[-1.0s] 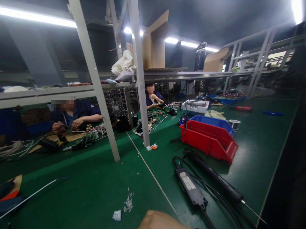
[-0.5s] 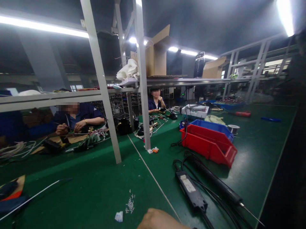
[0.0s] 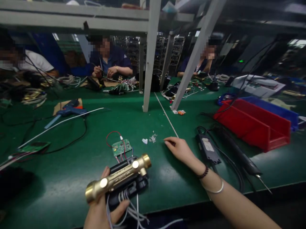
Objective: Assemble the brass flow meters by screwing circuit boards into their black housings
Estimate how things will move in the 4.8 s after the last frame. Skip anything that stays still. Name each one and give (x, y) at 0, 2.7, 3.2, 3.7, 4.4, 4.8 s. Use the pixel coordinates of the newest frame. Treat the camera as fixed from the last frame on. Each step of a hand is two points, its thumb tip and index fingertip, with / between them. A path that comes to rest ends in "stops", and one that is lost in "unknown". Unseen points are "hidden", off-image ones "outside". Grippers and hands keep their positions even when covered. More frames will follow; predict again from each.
small black plastic strip: hidden hidden hidden (151, 126) (131, 193) (122, 194)
right hand: (166, 141)/(161, 141) (148, 125)/(147, 124) (155, 123)/(156, 123) (150, 128)/(153, 129) (137, 194)/(129, 186) (130, 194)/(126, 194)

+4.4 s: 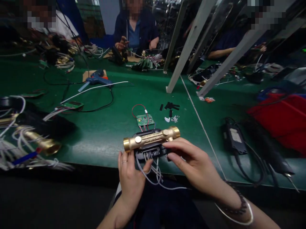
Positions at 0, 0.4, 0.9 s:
small black plastic strip: (163, 151) (148, 153) (148, 152)
left hand: (149, 159)/(133, 146) (147, 159)/(139, 156) (148, 159)/(147, 156)
right hand: (168, 153)/(162, 145) (155, 154)/(151, 154) (158, 155)/(152, 155)

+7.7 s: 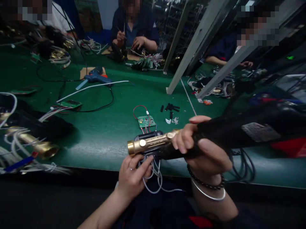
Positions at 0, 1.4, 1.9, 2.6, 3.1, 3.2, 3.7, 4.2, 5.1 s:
black electric screwdriver: (229, 134) (220, 150) (217, 157) (218, 160) (217, 163) (219, 161) (257, 166) (202, 149) (182, 144)
left hand: (145, 165)/(151, 159) (161, 111)/(160, 111) (161, 110)/(159, 109) (160, 114)/(163, 115) (150, 160)/(150, 158) stops
right hand: (204, 142)/(197, 124) (217, 152)/(208, 146) (217, 150)/(205, 146) (219, 152)/(207, 147) (220, 152)/(209, 147) (221, 153)/(209, 148) (302, 169)/(256, 141) (180, 150)/(177, 131) (173, 150)/(170, 129)

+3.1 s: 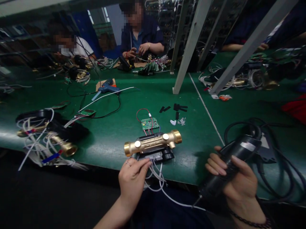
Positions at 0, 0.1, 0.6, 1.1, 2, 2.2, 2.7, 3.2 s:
brass flow meter with black housing and circuit board: (153, 145) (153, 145) (152, 145) (147, 144) (146, 145) stops
black electric screwdriver: (229, 169) (230, 167) (241, 169) (157, 145) (145, 141) (148, 142) (138, 142) (170, 126)
right hand: (230, 155)/(218, 150) (232, 156)/(219, 150) (286, 173)/(244, 138) (143, 146)/(146, 129) (139, 147)/(141, 128) (143, 147)/(144, 127) (130, 148)/(137, 138) (152, 144)/(146, 120)

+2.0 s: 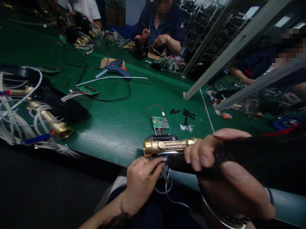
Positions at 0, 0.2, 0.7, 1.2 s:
black electric screwdriver: (246, 159) (246, 160) (233, 157) (300, 150)
left hand: (163, 163)/(162, 160) (162, 163)/(162, 160) (161, 163)/(161, 161) (161, 164)/(156, 161)
right hand: (230, 163)/(221, 136) (232, 164)/(224, 135) (212, 161)/(213, 147) (243, 161)/(228, 128)

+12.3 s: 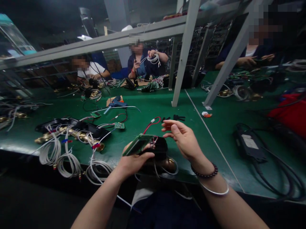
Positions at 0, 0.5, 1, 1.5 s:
brass flow meter with black housing and circuit board: (154, 153) (149, 153) (181, 158) (180, 181)
left hand: (150, 152)/(152, 147) (129, 142)/(129, 140) (143, 191)/(150, 181) (151, 190)/(161, 176)
right hand: (167, 128)/(162, 126) (156, 168)/(150, 153) (191, 156)/(182, 150) (206, 194)/(181, 171)

